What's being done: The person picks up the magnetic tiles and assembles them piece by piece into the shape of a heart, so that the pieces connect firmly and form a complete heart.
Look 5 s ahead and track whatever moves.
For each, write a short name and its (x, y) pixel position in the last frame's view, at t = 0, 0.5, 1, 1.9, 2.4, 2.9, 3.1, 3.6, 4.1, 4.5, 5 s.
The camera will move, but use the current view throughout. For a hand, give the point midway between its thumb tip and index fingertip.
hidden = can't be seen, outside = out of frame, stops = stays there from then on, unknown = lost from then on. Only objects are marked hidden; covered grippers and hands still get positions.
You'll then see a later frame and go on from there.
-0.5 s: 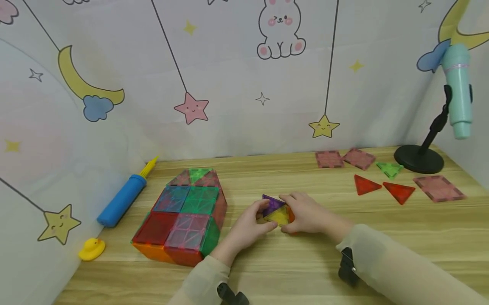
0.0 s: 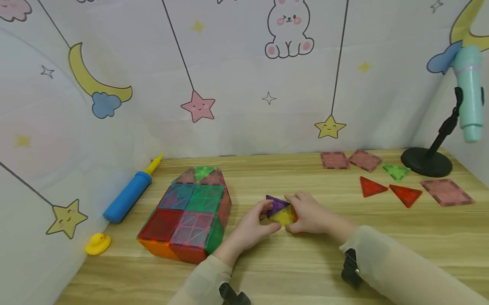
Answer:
purple, yellow and orange triangle tile panel: (283, 214) (282, 215) (281, 212) (277, 231) stops
red triangle tile: (371, 187) (371, 187) (371, 187) (371, 187) (371, 187) (371, 187) (353, 185) (323, 191) (321, 193) (315, 195) (309, 206)
red triangle tile: (407, 196) (407, 196) (407, 196) (407, 196) (407, 196) (394, 190) (373, 189) (338, 193) (339, 196) (330, 199) (321, 211)
green triangle tile: (397, 172) (397, 172) (397, 172) (397, 172) (397, 172) (397, 172) (397, 172) (397, 172) (384, 179) (342, 191) hidden
right hand: (280, 210) (280, 210) (279, 209) (268, 211) (299, 198) (375, 189) (355, 186) (327, 193) (370, 187) (334, 193) (312, 207)

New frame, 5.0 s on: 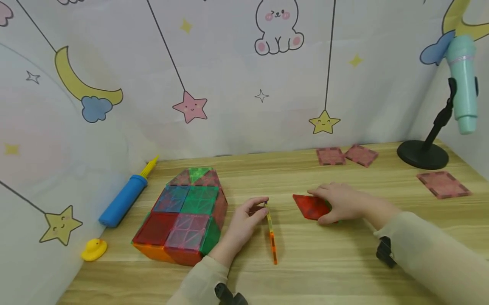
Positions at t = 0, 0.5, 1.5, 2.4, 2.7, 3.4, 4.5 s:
red triangle tile: (304, 204) (305, 210) (297, 213) (299, 212) stops
red triangle tile: (317, 208) (319, 214) (308, 224) (302, 225) stops
green triangle tile: hidden hidden (325, 243) (305, 250) stops
pink square tile: (331, 156) (331, 156) (331, 156) (331, 156) (331, 156) (331, 156) (318, 176)
right hand: (308, 205) (310, 208) (292, 207) (291, 204) (291, 204) (319, 173) (314, 181)

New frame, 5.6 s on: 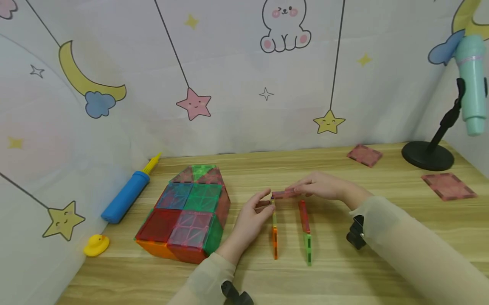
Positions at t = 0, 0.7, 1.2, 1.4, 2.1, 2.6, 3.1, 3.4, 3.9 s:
pink square tile: (364, 155) (364, 155) (364, 155) (363, 157) (340, 182) (329, 182) (288, 212) stops
right hand: (285, 190) (290, 197) (348, 165) (355, 168) (337, 189) (325, 184) (288, 211) (309, 194) unknown

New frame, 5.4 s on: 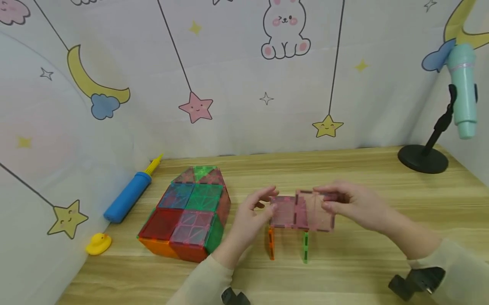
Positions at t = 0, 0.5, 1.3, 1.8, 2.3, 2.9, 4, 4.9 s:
purple, yellow and orange triangle tile panel: (271, 235) (278, 234) (287, 232) (293, 245) (298, 253) (298, 228) (289, 232) (231, 215)
pink square tile: hidden hidden (269, 204) (266, 224) hidden hidden hidden hidden
pink square tile: (287, 212) (287, 212) (289, 207) (292, 221) (295, 225) hidden hidden (250, 220)
pink square tile: (315, 211) (288, 244) (313, 229) (321, 231) hidden hidden hidden (227, 248)
left hand: (273, 196) (275, 229) (278, 229) (274, 221) (275, 223) (274, 225) (246, 215) (172, 201)
right hand: (312, 197) (292, 231) (305, 214) (300, 225) (306, 228) (307, 214) (295, 228) (242, 218)

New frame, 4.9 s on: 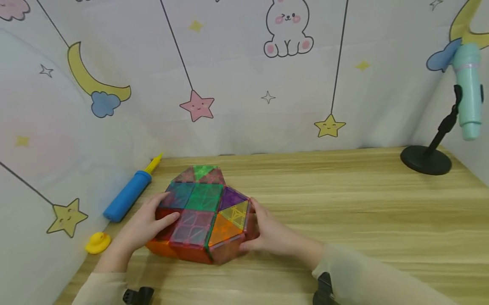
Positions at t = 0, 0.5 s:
purple, yellow and orange triangle tile panel: (231, 215) (263, 200)
pink square tile: (228, 249) (271, 231)
large multicolored magnetic tile structure: (187, 214) (217, 216)
left hand: (172, 201) (188, 206)
right hand: (243, 219) (269, 206)

